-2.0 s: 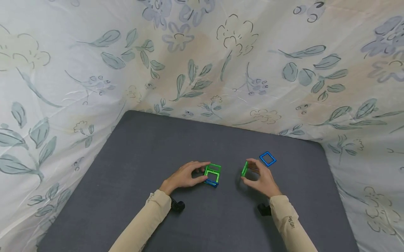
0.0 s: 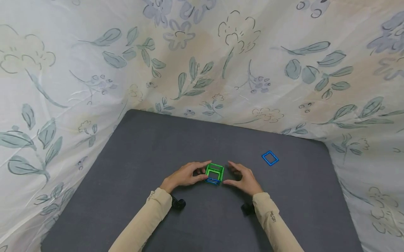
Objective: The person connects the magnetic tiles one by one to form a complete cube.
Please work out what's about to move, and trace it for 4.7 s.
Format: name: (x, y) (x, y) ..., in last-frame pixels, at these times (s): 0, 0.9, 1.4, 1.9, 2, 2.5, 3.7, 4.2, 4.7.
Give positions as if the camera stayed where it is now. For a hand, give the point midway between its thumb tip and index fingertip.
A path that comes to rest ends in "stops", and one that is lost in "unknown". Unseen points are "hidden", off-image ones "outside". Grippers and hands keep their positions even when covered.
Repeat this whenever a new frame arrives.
blue square magnetic tile: (270, 158) (270, 158) (270, 158) (270, 156) (269, 157) (270, 161) (241, 154) (216, 165) hidden
right hand: (228, 172) (279, 158) (277, 162) (276, 160) (274, 159) (274, 163) (243, 155) (217, 166) unknown

